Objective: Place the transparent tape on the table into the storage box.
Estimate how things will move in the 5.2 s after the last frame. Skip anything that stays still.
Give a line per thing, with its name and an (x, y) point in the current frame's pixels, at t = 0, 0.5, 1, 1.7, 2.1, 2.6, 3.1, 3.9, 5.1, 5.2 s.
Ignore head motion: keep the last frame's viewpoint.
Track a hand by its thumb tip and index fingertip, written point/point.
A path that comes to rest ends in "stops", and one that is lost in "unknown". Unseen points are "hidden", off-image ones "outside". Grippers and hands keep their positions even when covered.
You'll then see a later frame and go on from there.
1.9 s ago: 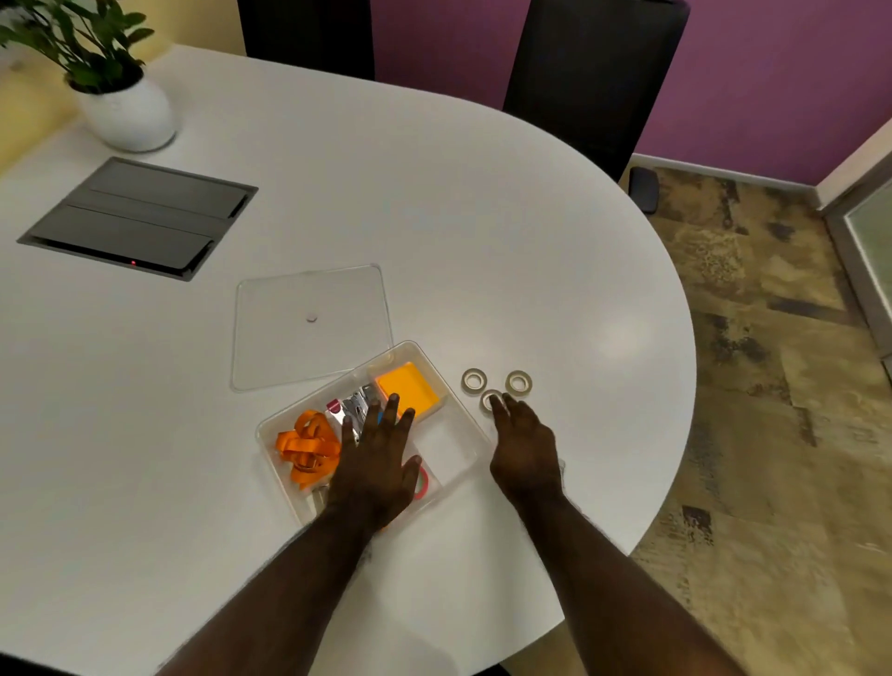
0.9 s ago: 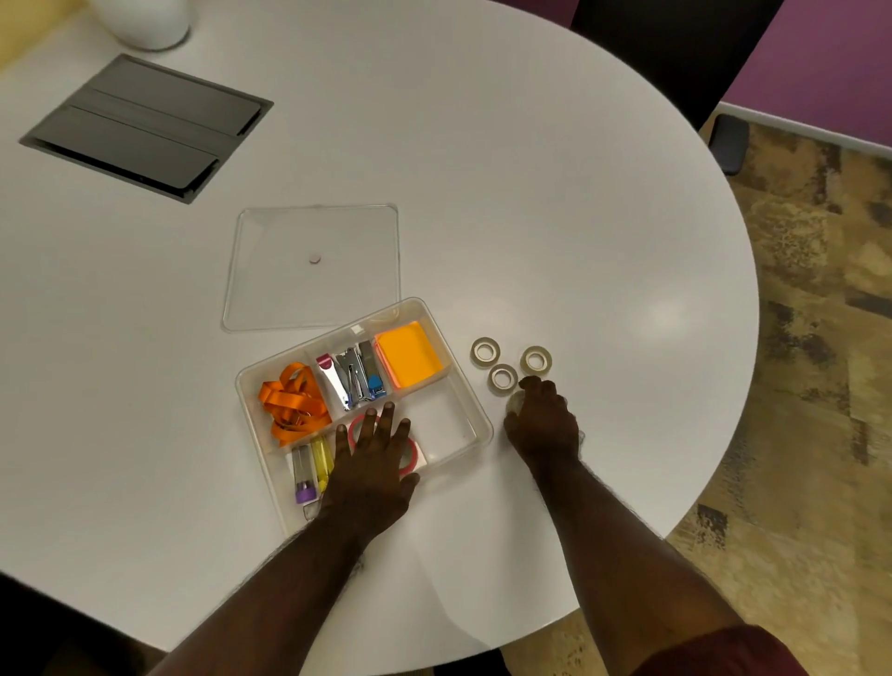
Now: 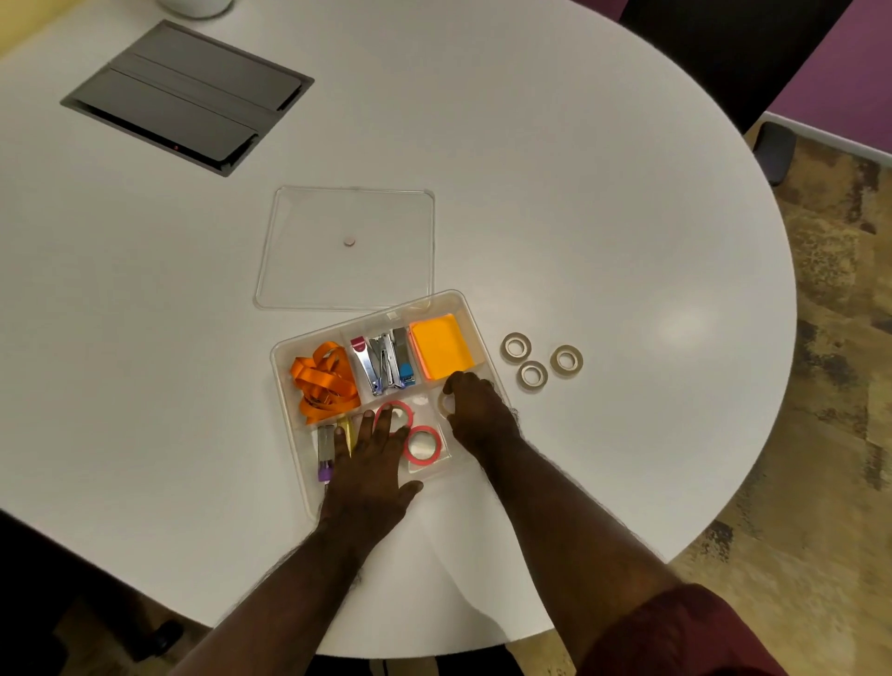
transparent tape roll: (531, 375) (530, 375) (529, 376) (465, 408) (468, 430) stops
transparent tape roll: (566, 360) (566, 360) (566, 360) (566, 360) (566, 360) (564, 357) (531, 349) hidden hidden hidden
transparent tape roll: (516, 347) (516, 347) (516, 347) (516, 347) (516, 347) (516, 347) (516, 347) (516, 347) (466, 407) (463, 413)
left hand: (425, 474)/(404, 412) (426, 474)/(402, 411) (426, 474)/(405, 412) (425, 474)/(402, 414) (424, 476)/(399, 415) (425, 474)/(402, 414) (425, 476)/(401, 412) (423, 477)/(400, 412) (418, 478)/(385, 414) (417, 478)/(384, 414)
right hand: (450, 418)/(447, 389) (527, 370)/(520, 351) (535, 387)/(539, 371) (460, 425)/(469, 389) (465, 397)/(475, 381) (564, 368)/(562, 344) (526, 366)/(528, 331) (470, 386)/(474, 368) (461, 426)/(461, 384) (457, 433)/(456, 392)

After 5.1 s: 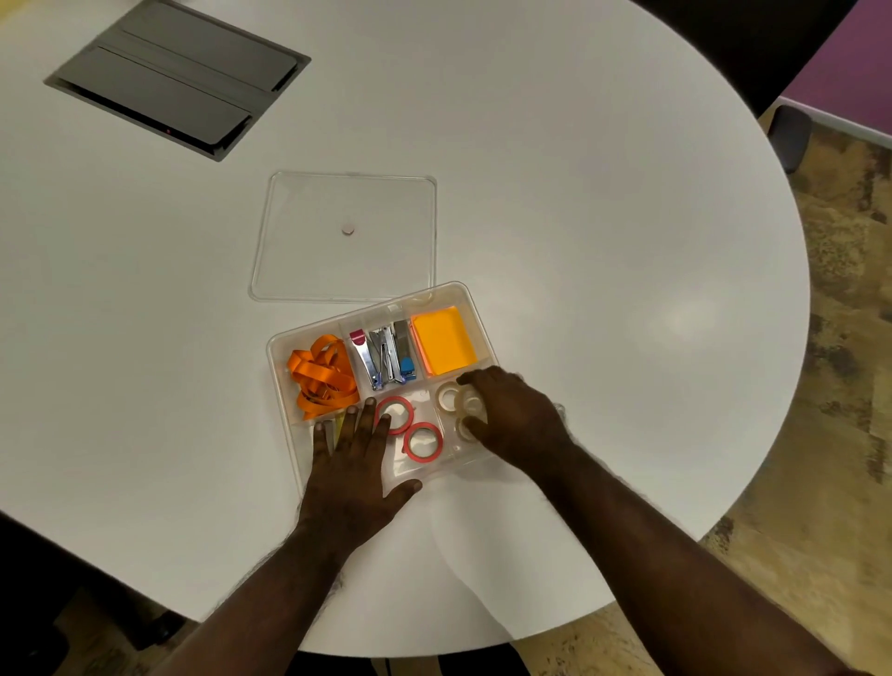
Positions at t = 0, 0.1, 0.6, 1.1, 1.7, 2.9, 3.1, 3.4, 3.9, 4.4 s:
transparent tape roll: hidden hidden (474, 410) (471, 419) (467, 429) (468, 433) (468, 433) (468, 433) (468, 433) (460, 435)
transparent tape roll: (470, 404) (466, 410) (457, 418) (457, 418) (454, 401) (452, 399) stops
right hand: (464, 423)/(464, 380) (460, 430)/(459, 388) (485, 404)/(477, 375) (474, 420)/(478, 400) (473, 429)/(479, 395) (457, 412)/(463, 382) (458, 410)/(464, 383) (457, 403)/(467, 380) (454, 419)/(463, 406) (455, 447)/(456, 426)

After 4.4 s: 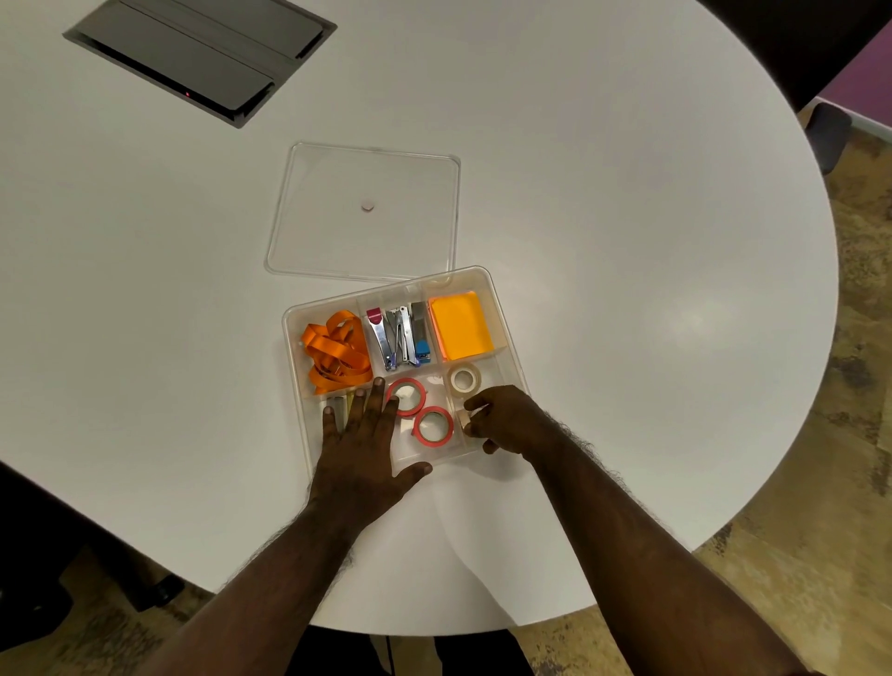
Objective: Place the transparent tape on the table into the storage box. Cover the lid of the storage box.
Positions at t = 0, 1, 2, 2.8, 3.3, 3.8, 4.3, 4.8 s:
left hand: (431, 461)/(394, 388) (430, 461)/(394, 389) (431, 461)/(395, 391) (430, 461)/(394, 389) (430, 461)/(394, 389) (414, 420)/(395, 364) (275, 280)/(257, 248) (282, 269)/(266, 247)
right hand: (467, 433)/(468, 412) (502, 398)/(492, 378) (459, 421)/(484, 388) (493, 409)/(496, 391) (491, 410)/(494, 395) (504, 311)/(494, 304) (449, 258)/(464, 249) (435, 258)/(449, 260)

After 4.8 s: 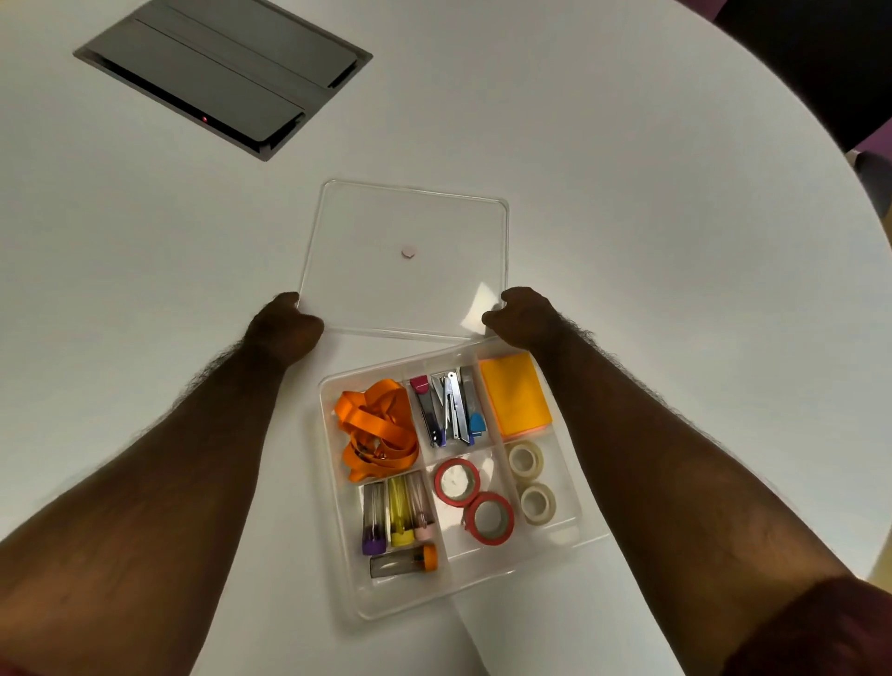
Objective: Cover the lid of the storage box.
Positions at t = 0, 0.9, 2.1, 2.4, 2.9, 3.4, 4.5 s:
clear plastic lid: (407, 255) (415, 198) (471, 462) stops
left hand: (313, 325)/(293, 297) (224, 291)/(292, 312) (343, 481)/(325, 454) (340, 480)/(330, 457) (339, 478)/(336, 456) (340, 475)/(335, 454) (342, 517)/(344, 501)
right hand: (487, 316)/(500, 317) (575, 293)/(582, 269) (576, 392)/(583, 386) (570, 393)/(575, 388) (562, 374)/(569, 367) (541, 326)/(546, 350) (586, 416)/(569, 425)

